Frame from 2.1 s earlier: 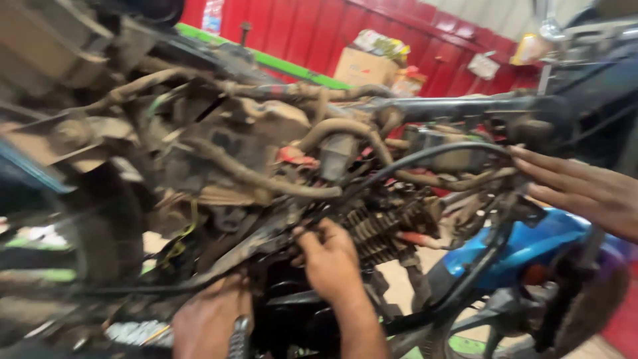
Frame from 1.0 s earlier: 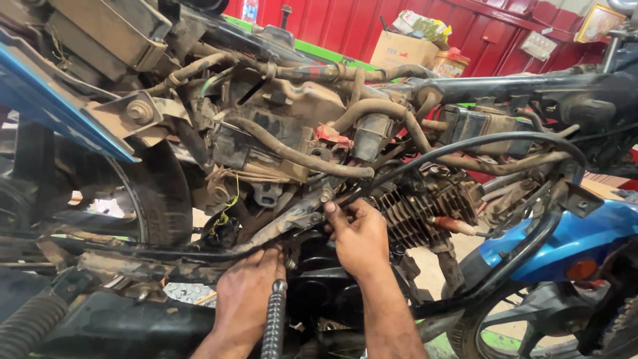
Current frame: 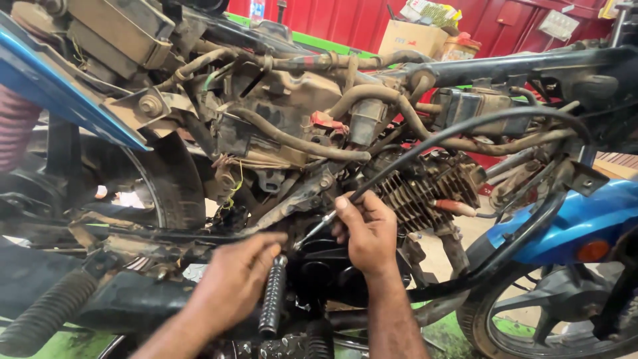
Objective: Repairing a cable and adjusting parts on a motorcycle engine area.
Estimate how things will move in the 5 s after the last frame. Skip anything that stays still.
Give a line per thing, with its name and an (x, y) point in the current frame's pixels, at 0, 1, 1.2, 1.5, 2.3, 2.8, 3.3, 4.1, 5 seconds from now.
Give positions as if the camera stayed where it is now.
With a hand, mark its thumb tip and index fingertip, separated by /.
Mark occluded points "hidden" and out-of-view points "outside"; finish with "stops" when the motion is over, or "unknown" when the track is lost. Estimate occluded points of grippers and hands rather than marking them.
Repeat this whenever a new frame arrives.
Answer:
black control cable with metal end: (439, 138) (435, 174) (433, 184) (434, 181) (431, 196) (431, 197) (420, 198) (416, 199) (408, 198)
left hand: (274, 250)/(284, 235) (313, 243)/(295, 210) (313, 242)/(295, 208) (315, 243)/(296, 213) (291, 246)/(279, 216) (289, 215)/(292, 194) (297, 237)/(286, 213) (268, 203)/(265, 236) (282, 223)/(268, 181)
right hand: (345, 200)/(342, 204) (329, 218)/(327, 215) (332, 215)/(330, 214) (333, 215)/(331, 216) (330, 218)/(329, 218) (326, 220)/(325, 217) (332, 217)/(330, 215) stops

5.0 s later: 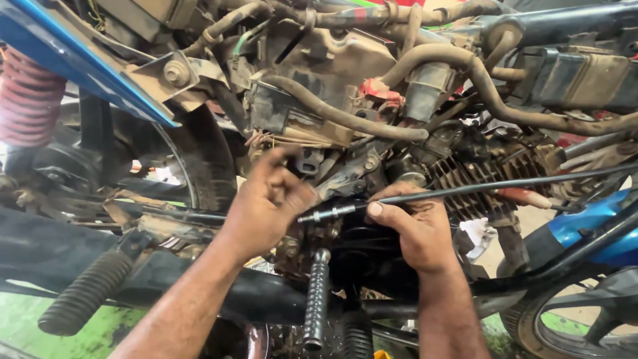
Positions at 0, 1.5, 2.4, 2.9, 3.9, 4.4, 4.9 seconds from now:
black control cable with metal end: (474, 187) (479, 187) (512, 185) (496, 186) (478, 188) (475, 188) (478, 195)
left hand: (322, 210)/(306, 160) (315, 204)/(315, 200) (310, 207)/(312, 206) (314, 218)/(317, 204) (317, 226)/(318, 180) (309, 199)/(315, 187) (312, 213)/(310, 202)

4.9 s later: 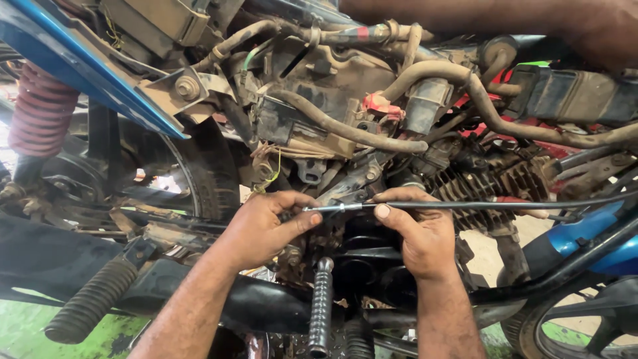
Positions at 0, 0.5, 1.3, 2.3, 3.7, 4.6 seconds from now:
black control cable with metal end: (478, 205) (506, 214) (576, 241) (547, 197) (542, 173) (517, 171)
left hand: (318, 222)/(316, 211) (310, 210)/(310, 204) (298, 211)/(298, 205) (288, 204)/(292, 199) (287, 207)/(297, 202) (288, 230)/(301, 226)
right hand: (380, 212)/(381, 201) (404, 200)/(406, 191) (450, 207)/(466, 193) (435, 174)/(448, 162) (362, 204)/(370, 184) (354, 202)/(360, 213)

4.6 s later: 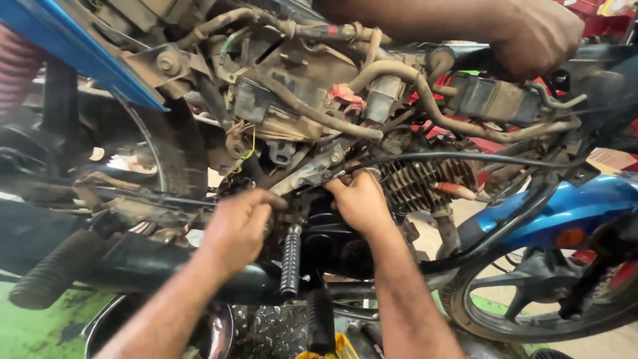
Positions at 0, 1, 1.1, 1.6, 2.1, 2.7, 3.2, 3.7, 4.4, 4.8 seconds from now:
left hand: (268, 204)/(279, 202) (293, 222)/(299, 217) (295, 222)/(301, 220) (269, 237)/(270, 238) (279, 229)/(280, 225) (280, 231)/(279, 225) (277, 237)/(279, 226) (287, 225)/(282, 222) (278, 222)/(279, 220) (291, 227)/(286, 228)
right hand: (327, 181)/(332, 191) (312, 200)/(317, 190) (310, 200)/(317, 191) (312, 198)/(320, 191) (310, 198)/(317, 190) (309, 198)/(317, 191) (312, 198)/(320, 191) (310, 199)/(317, 189) (310, 199)/(319, 189) (308, 199)/(315, 193)

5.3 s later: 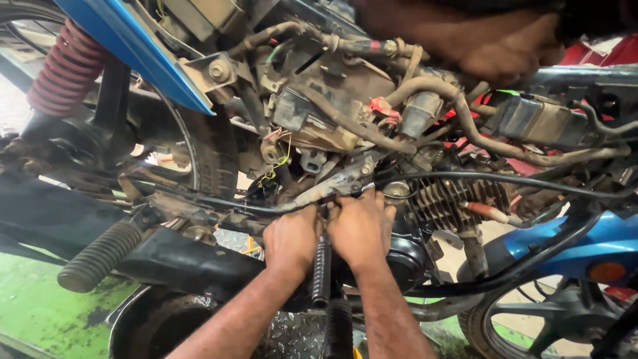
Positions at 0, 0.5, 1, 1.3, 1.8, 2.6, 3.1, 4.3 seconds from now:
black control cable with metal end: (488, 177) (485, 176) (482, 170) (476, 168) (476, 169) (480, 174) (472, 174) (479, 180)
right hand: (332, 207)/(339, 202) (331, 211)/(338, 204) (330, 208)/(337, 199) (329, 208)/(337, 201) (331, 207)/(338, 201) (330, 212)/(338, 204) (362, 198)/(376, 193) (369, 192)/(370, 187)

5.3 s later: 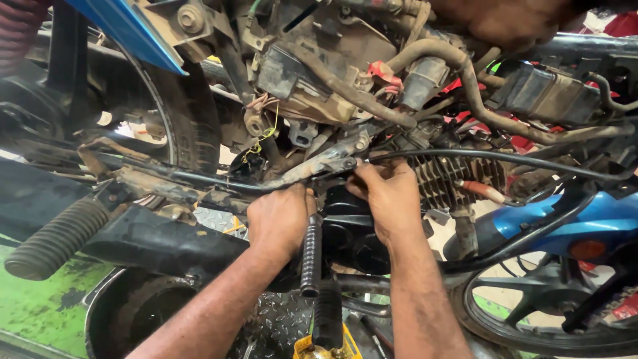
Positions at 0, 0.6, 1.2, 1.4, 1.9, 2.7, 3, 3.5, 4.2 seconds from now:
black control cable with metal end: (483, 155) (474, 126) (476, 149) (474, 150) (466, 146) (471, 132) (493, 131) (516, 145) (438, 147)
left hand: (309, 189)/(299, 204) (309, 189)/(300, 203) (309, 189)/(300, 201) (309, 190)/(300, 201) (308, 190)/(300, 200) (290, 200)/(290, 197) (288, 207)/(310, 177) (284, 199)/(294, 186) (220, 252)/(227, 253)
right hand: (360, 164)/(365, 160) (386, 142)/(373, 155) (321, 193)/(330, 171) (323, 189)/(332, 168) (317, 177)/(333, 166) (319, 181)/(333, 174) (320, 182)/(331, 180) (323, 175)/(335, 172) (318, 196)/(338, 189)

